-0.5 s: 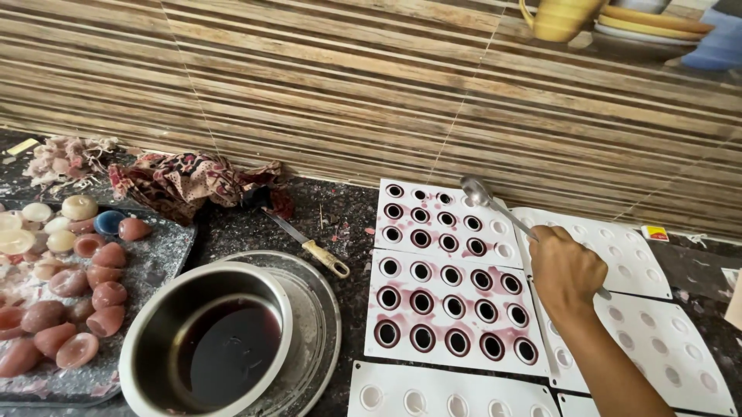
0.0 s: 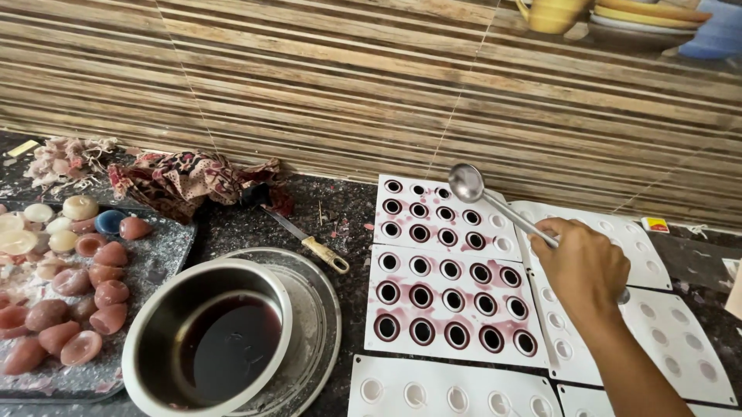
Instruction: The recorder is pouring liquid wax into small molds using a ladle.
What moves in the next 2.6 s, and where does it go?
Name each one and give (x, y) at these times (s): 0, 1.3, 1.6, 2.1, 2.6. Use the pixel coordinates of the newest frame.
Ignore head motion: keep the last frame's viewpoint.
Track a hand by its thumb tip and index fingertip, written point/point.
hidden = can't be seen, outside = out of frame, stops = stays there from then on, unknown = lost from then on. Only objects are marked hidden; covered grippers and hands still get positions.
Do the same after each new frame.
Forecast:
steel ladle: (515, 218) (248, 332) (230, 362) (277, 329) (504, 244)
left hand: outside/(442, 409) (377, 338)/(363, 312) (375, 331)/(363, 304) (372, 329)/(365, 309) (372, 311)/(367, 294)
right hand: (533, 242)/(543, 226) (273, 347)/(275, 321) (261, 365)/(272, 347) (338, 340)/(334, 329) (533, 268)/(534, 263)

